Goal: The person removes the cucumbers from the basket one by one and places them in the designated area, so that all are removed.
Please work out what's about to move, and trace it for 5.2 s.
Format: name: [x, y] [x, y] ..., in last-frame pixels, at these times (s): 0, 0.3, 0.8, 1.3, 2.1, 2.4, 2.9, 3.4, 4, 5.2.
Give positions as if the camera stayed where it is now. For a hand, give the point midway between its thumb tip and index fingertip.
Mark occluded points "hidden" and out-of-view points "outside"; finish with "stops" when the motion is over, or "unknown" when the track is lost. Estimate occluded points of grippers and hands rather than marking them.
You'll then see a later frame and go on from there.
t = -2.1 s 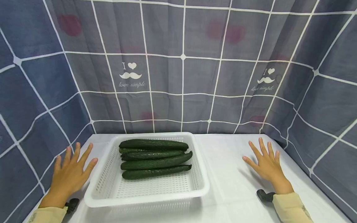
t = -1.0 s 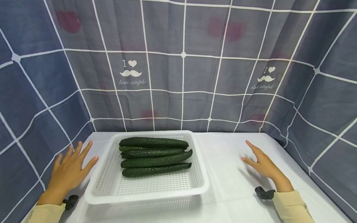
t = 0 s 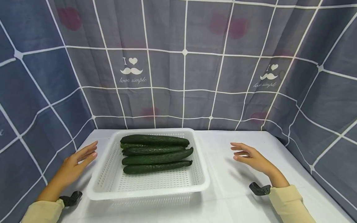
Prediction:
left hand: [92, 149] [94, 149] [98, 151] [102, 154] [105, 155] [104, 155] [104, 156] [104, 156] [104, 155] [104, 153]
right hand: [232, 152] [228, 152] [221, 151] [215, 149] [205, 144] [202, 143] [195, 137] [187, 132] [178, 131] [162, 131]

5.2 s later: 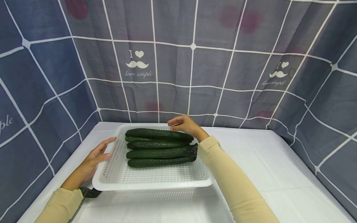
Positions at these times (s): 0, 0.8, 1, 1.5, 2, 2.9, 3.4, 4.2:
dark green cucumber: [160, 134] [160, 134] [160, 137] [159, 137] [161, 136] [162, 130] [164, 125] [180, 127]
right hand: [167, 127] [162, 134] [162, 138] [161, 139] [162, 137] [166, 131] [173, 126] [191, 128]

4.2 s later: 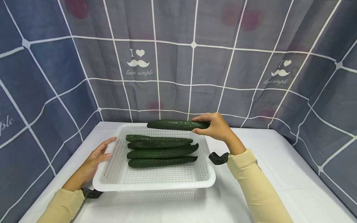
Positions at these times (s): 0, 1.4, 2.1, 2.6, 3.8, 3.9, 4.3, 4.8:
dark green cucumber: [180, 125] [206, 133] [216, 132] [225, 131] [236, 137] [236, 139] [234, 142] [232, 145]
right hand: [191, 126] [217, 135] [226, 134] [234, 132] [240, 137] [239, 138] [237, 142] [234, 146]

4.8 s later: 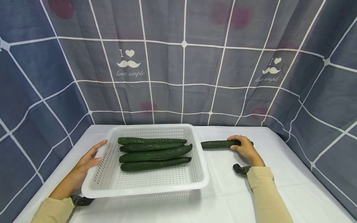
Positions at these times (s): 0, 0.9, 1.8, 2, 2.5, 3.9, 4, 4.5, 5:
right hand: [228, 145] [227, 147] [226, 139] [225, 137] [220, 136] [200, 144] [198, 145] [189, 146] [179, 143]

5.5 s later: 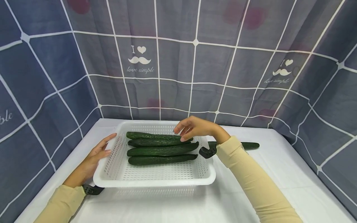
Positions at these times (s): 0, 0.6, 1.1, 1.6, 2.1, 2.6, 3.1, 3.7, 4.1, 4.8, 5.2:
dark green cucumber: [163, 151] [163, 151] [163, 151] [163, 152] [162, 151] [161, 148] [161, 144] [162, 140] [164, 137] [170, 135] [175, 136]
right hand: [176, 138] [169, 145] [168, 150] [167, 153] [166, 153] [164, 150] [162, 145] [162, 141] [167, 138] [178, 136] [184, 137]

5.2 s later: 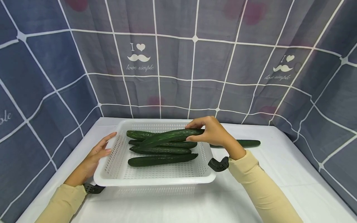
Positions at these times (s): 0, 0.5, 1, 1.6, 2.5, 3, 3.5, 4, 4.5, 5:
dark green cucumber: [175, 134] [183, 135] [192, 136] [203, 139] [219, 137] [229, 134] [234, 135] [238, 137] [236, 140] [232, 142]
right hand: [185, 135] [193, 136] [202, 137] [213, 141] [230, 139] [239, 136] [244, 136] [249, 137] [244, 140] [240, 143]

